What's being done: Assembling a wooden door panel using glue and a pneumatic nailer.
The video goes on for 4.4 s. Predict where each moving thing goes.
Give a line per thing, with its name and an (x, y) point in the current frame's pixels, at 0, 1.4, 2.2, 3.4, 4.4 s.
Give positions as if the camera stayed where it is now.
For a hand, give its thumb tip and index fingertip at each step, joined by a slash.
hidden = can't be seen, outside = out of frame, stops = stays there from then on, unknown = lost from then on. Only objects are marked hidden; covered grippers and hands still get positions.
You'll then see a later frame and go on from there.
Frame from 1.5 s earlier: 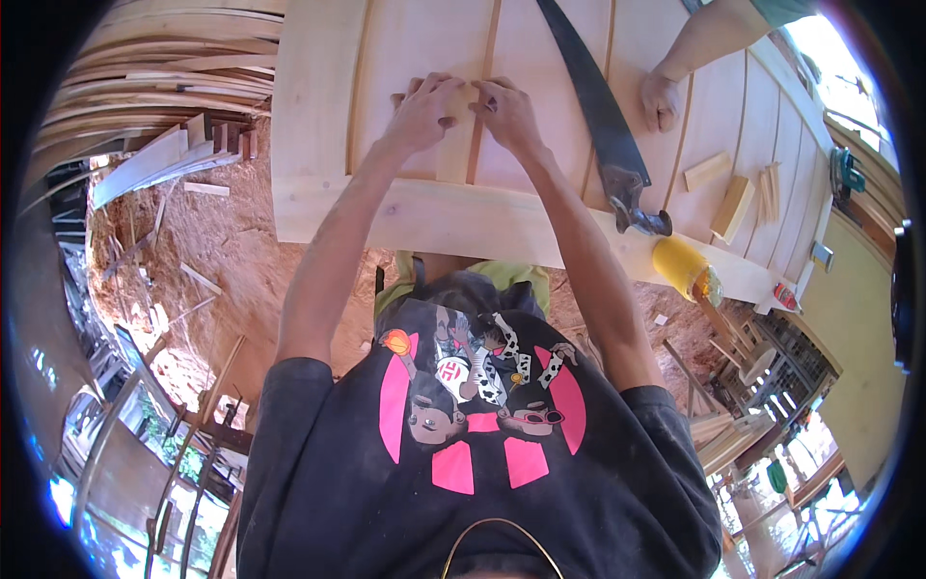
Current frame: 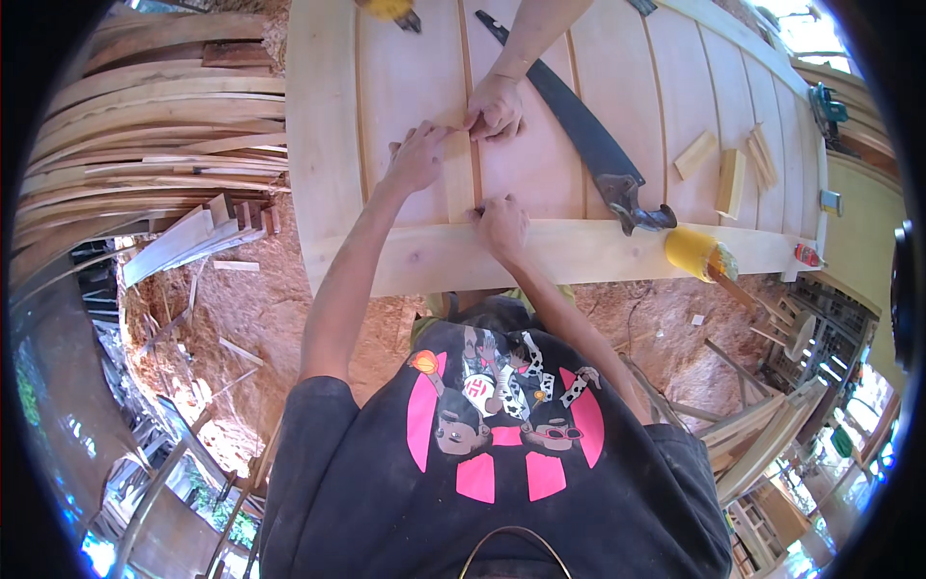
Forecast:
left hand: (432, 159)/(449, 131) (443, 219)/(435, 204) (443, 219)/(435, 204) (443, 217)/(436, 205) (447, 213)/(440, 211)

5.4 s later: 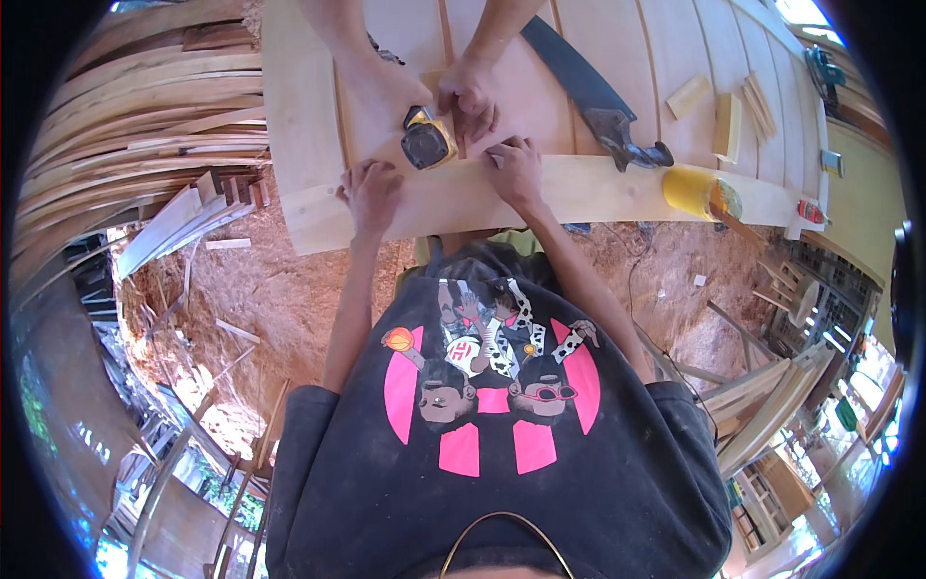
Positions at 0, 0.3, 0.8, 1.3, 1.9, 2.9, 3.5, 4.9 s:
left hand: (398, 181)/(388, 167) (392, 182)/(385, 168) (388, 183)/(382, 169) (389, 182)/(382, 169) (391, 183)/(379, 171) (390, 183)/(378, 171) (388, 184)/(379, 171) (429, 197)/(433, 167)

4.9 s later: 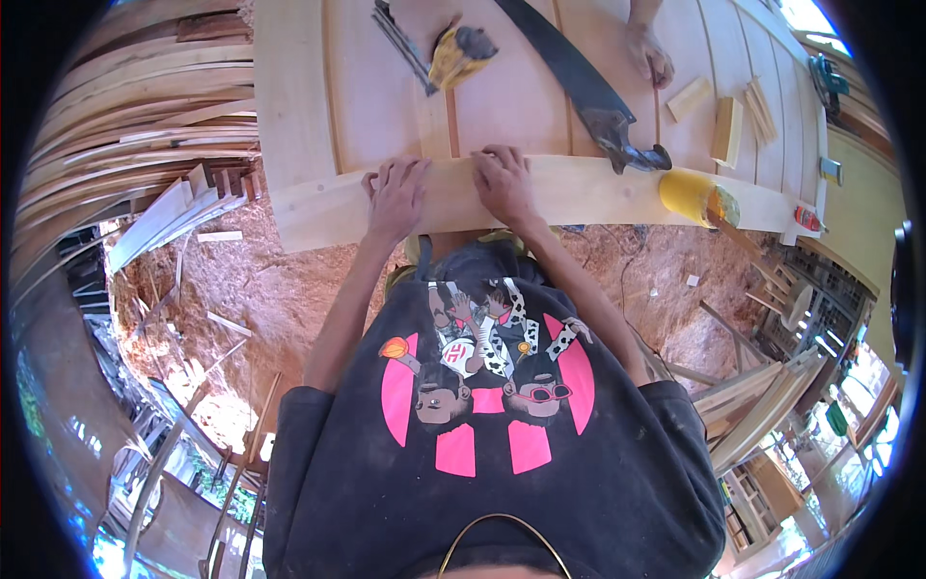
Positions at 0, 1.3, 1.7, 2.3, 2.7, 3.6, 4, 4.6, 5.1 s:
hand saw with black handle: (586, 87) (545, 54) outside (655, 11) (693, 29) stops
electric air blower: hidden hidden hidden hidden (643, 228) (571, 207) (624, 297) (683, 328) (712, 306)
left hand: (421, 192)/(425, 162) (440, 186)/(429, 143) (384, 181)/(339, 168) (478, 211)/(470, 176) (488, 157)/(488, 138) (500, 139)/(497, 124) (526, 135)/(521, 108) (534, 140)/(551, 112) (526, 95)/(523, 62)
right hand: (479, 173)/(474, 155) (566, 131)/(599, 95) (595, 30)/(639, 12) (640, 38)/(677, 39) (537, 180)/(537, 183) (561, 210)/(558, 207) (632, 302)/(622, 300) (669, 340)/(673, 334) (696, 340)/(704, 323)

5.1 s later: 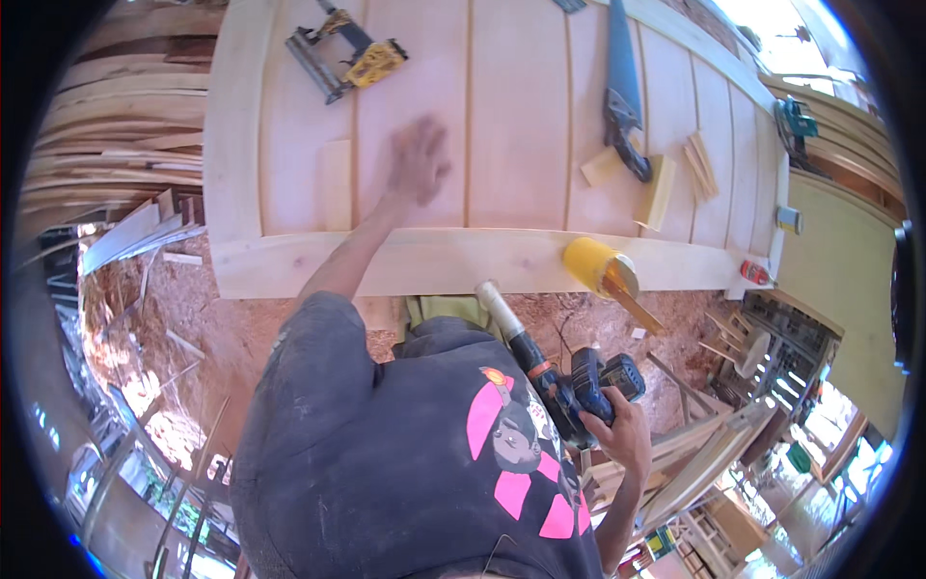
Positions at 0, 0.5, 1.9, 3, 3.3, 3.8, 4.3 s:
electric air blower: (576, 394) (695, 424) (728, 393) (532, 295) (535, 284) stops
left hand: (446, 164)/(446, 131) (513, 220)/(536, 198) (530, 240)/(546, 217) (374, 203)/(357, 174) (372, 159)/(347, 124) (402, 286)/(386, 255) (446, 276)/(447, 257)
right hand: (581, 417)/(597, 398) (688, 431)/(690, 431) (694, 400)/(696, 388) (528, 292)/(527, 288) (536, 286)/(533, 283) (634, 300)/(626, 307) (638, 204)/(653, 204)

